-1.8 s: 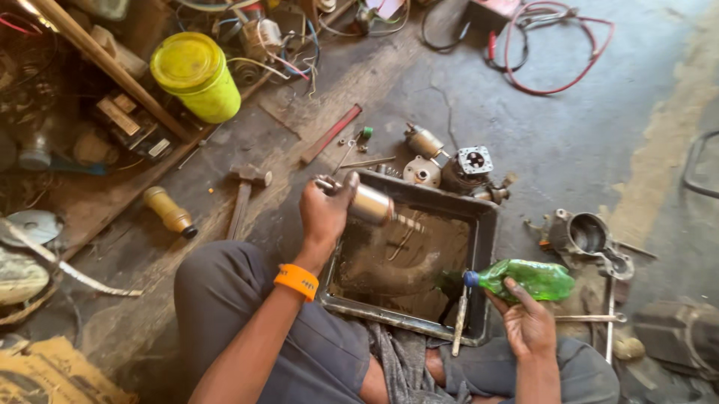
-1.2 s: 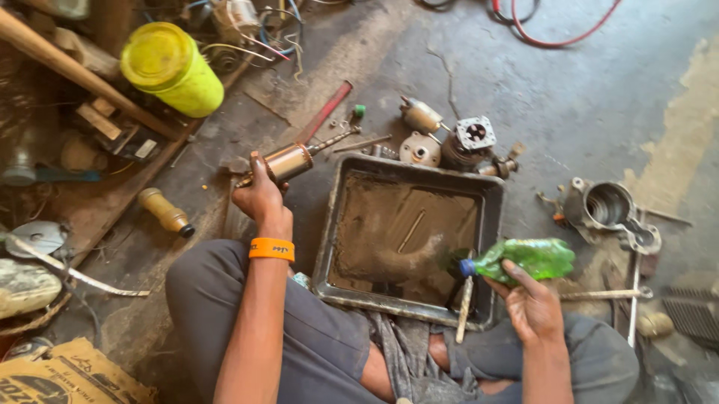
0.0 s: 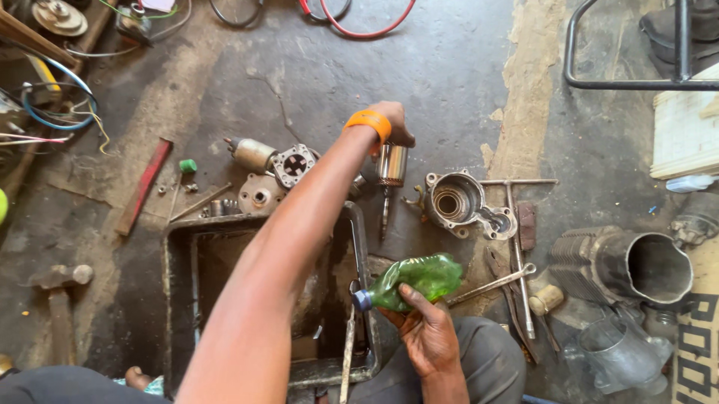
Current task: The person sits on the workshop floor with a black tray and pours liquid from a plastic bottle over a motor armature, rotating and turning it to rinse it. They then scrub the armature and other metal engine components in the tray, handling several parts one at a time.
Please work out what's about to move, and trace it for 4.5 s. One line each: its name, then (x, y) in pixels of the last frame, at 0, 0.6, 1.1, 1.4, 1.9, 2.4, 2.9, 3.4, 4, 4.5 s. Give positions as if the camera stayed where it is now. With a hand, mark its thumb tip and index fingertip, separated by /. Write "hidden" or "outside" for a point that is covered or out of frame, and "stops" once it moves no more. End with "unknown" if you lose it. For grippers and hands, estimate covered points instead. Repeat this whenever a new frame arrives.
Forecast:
motor armature: (392, 166) (420, 168) stops
green plastic bottle with blue cap: (413, 282) (430, 271) (428, 274) (436, 279) (371, 260) (386, 274) (340, 302) (253, 338) (405, 307) (431, 303)
awl with round wooden handle: (546, 300) (546, 300) (546, 300) (546, 300) (546, 300) (546, 300) (546, 300) (546, 300) (546, 293) (568, 346)
left hand: (413, 142)/(390, 135) (311, 285)/(308, 250) (314, 291)/(308, 288) (261, 252)/(327, 255) (307, 252)/(335, 262) (335, 289)/(341, 270) (336, 346)/(329, 276) (271, 324)/(271, 298) (443, 317)/(441, 292) (463, 307)/(455, 284)
right hand: (410, 288)/(405, 275) (429, 276)/(425, 264) (435, 269)/(418, 261) (426, 287)/(424, 268) (371, 269)/(370, 248) (400, 279)/(384, 269) (370, 294)/(356, 288) (381, 373)/(375, 353) (551, 308)/(542, 269) (538, 309)/(576, 312)

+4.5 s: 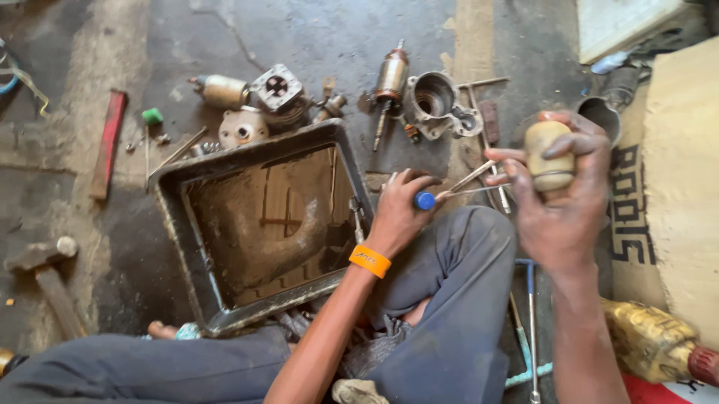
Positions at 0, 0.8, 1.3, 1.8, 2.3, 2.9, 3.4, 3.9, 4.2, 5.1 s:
green plastic bottle with blue cap: (418, 202) (432, 199) (423, 203) (425, 205) (425, 207) (418, 208) (414, 211) (412, 212) (420, 209) (442, 220)
awl with round wooden handle: (548, 157) (470, 150) (528, 203) (532, 215) (507, 213) (515, 254) (521, 281) (539, 276) (505, 266) (527, 260)
left hand: (446, 197)/(436, 181) (454, 195)/(455, 184) (467, 193)/(466, 191) (473, 197)/(468, 190) (474, 201)/(470, 193) (494, 222)/(487, 220) (488, 234)/(481, 228) (487, 237)/(481, 230) (484, 248)/(487, 238) (473, 221)/(464, 207)
right hand: (513, 164)/(544, 151) (462, 189)/(466, 161) (550, 228)/(534, 197) (537, 225)/(526, 199) (501, 220)/(501, 207) (525, 261)/(523, 244) (521, 280)/(518, 266) (520, 275)/(516, 265) (487, 256)/(489, 247) (516, 267)/(536, 238)

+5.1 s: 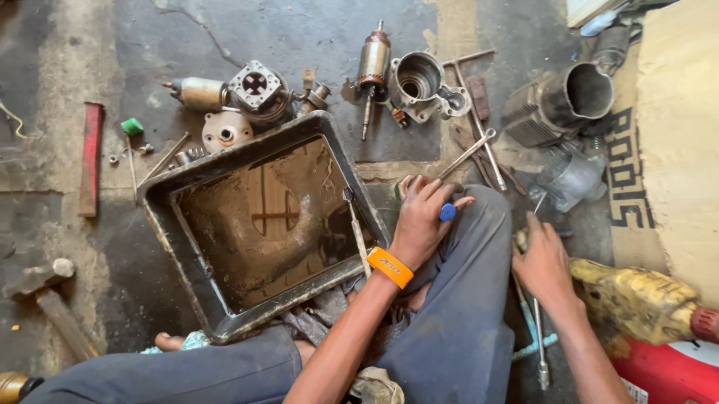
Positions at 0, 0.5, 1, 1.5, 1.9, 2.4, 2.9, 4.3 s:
green plastic bottle with blue cap: (435, 206) (430, 206) (412, 188) (398, 187) stops
cast metal motor housing: (425, 86) (425, 86) (425, 86) (433, 80) (334, 142) (287, 192) (266, 186) (259, 178)
dirty white toothbrush: (357, 233) (357, 233) (357, 233) (357, 233) (357, 233) (357, 233) (334, 204) (306, 227)
left hand: (467, 204)/(456, 190) (462, 200)/(449, 187) (449, 193)/(428, 159) (346, 238)/(312, 177) (295, 241)/(216, 165) (294, 210)/(249, 163) (287, 210)/(225, 162) (275, 202)/(233, 149)
right hand: (514, 244)/(532, 212) (498, 239)/(512, 210) (469, 164)/(481, 134) (448, 93)/(461, 69) (382, 155)/(380, 106) (314, 205)/(304, 169) (352, 230)/(340, 205) (331, 225)/(318, 214)

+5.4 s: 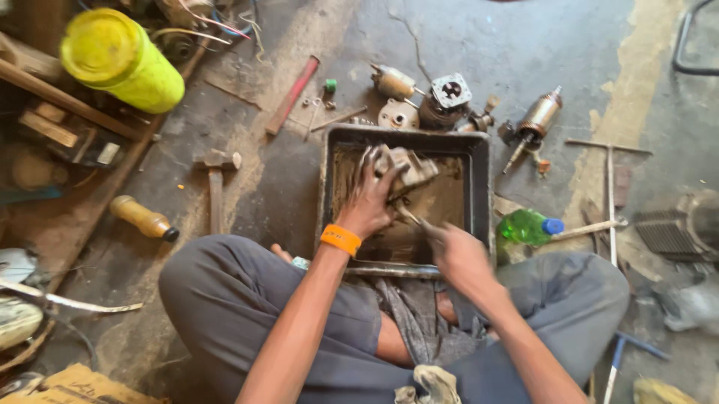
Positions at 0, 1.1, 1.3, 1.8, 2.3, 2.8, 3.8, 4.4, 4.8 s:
cast metal motor housing: (404, 171) (425, 169) (428, 168) (415, 157) (417, 156) (420, 162) (419, 164) (390, 161) (404, 148)
dirty white toothbrush: (417, 221) (411, 219) (433, 204) (423, 209) (429, 196) (407, 215) (412, 210) (425, 219) (417, 221)
left hand: (397, 203)/(402, 159) (426, 178)/(417, 141) (430, 181)/(422, 146) (430, 169)/(418, 134) (422, 164)/(407, 132) (425, 170)/(419, 139) (428, 171)/(418, 142) (447, 154)/(448, 147) (421, 152)/(403, 119)
right hand: (439, 237)/(430, 221) (419, 225)/(416, 205) (426, 221)/(425, 206) (434, 227)/(428, 211) (445, 227)/(437, 206) (417, 218)/(415, 195) (435, 224)/(427, 205) (442, 232)/(435, 218) (420, 234)/(415, 219)

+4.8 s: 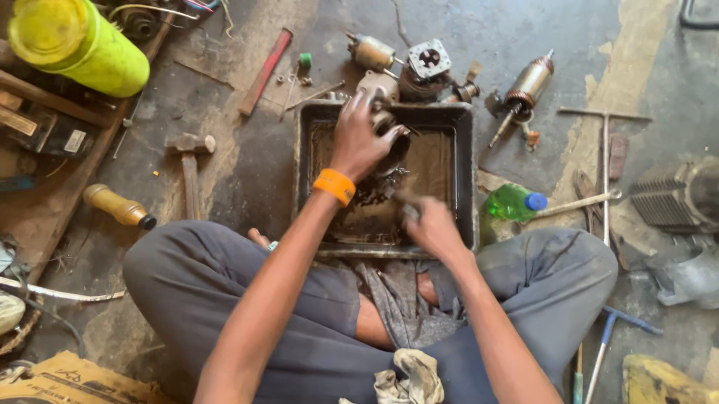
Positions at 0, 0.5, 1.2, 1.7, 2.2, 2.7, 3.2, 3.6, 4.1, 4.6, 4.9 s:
cast metal motor housing: (384, 121) (396, 139) (377, 148) (363, 208) (316, 234) (319, 238) (322, 237) (322, 234) (332, 243) (334, 241) (347, 212)
dirty white toothbrush: (404, 199) (397, 192) (436, 228) (435, 253) (435, 253) (435, 253) (435, 253) (435, 253) (435, 253) (435, 253) (434, 219)
rusty pliers: (589, 200) (589, 200) (589, 200) (589, 200) (589, 200) (616, 216) (705, 253) (582, 137) (498, 189) (498, 179) (498, 179)
left hand: (403, 125)/(382, 89) (404, 144)/(394, 122) (376, 129)/(369, 122) (379, 212)/(378, 201) (390, 253)/(383, 252) (388, 259)/(384, 258) (389, 267)/(387, 262) (394, 262)/(391, 260) (405, 272)/(402, 266) (406, 260)/(403, 256) (373, 178)/(361, 161)
right hand: (406, 212)/(401, 196) (403, 198)/(399, 192) (439, 267)/(442, 224) (614, 252)/(623, 240) (608, 241)/(609, 234) (643, 243)/(643, 232) outside (644, 163)/(632, 151) (523, 180)/(500, 177) (468, 264)/(468, 234) (438, 234)/(440, 222)

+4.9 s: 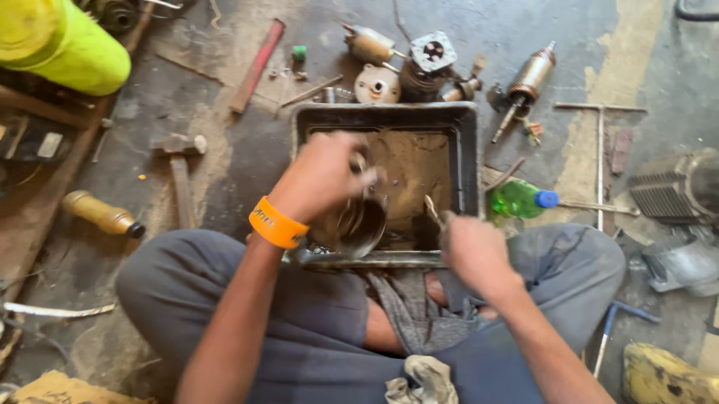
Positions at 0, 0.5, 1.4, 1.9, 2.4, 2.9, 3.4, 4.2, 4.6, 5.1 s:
cast metal motor housing: (351, 213) (363, 159) (373, 178) (399, 145) (376, 152) (400, 138) (400, 142) (413, 141) (419, 136) (425, 136)
dirty white toothbrush: (436, 215) (407, 184) (402, 194) (393, 206) (431, 217) (419, 198) (412, 198) (424, 193) (409, 198) (434, 187)
left hand: (377, 177)/(364, 159) (362, 121)/(344, 128) (400, 126)/(389, 133) (421, 128)/(403, 134) (432, 171)/(432, 117) (408, 155)/(395, 116) (406, 147)/(398, 123) (425, 132)/(414, 122) (428, 134)/(418, 126) (429, 137)/(421, 122)
right hand: (441, 231)/(442, 218) (417, 200)/(407, 189) (413, 216)/(402, 209) (419, 224)/(407, 204) (435, 218)/(426, 206) (431, 214)/(424, 197) (425, 207)/(414, 189) (431, 222)/(420, 208) (420, 199)/(411, 182) (434, 203)/(422, 178)

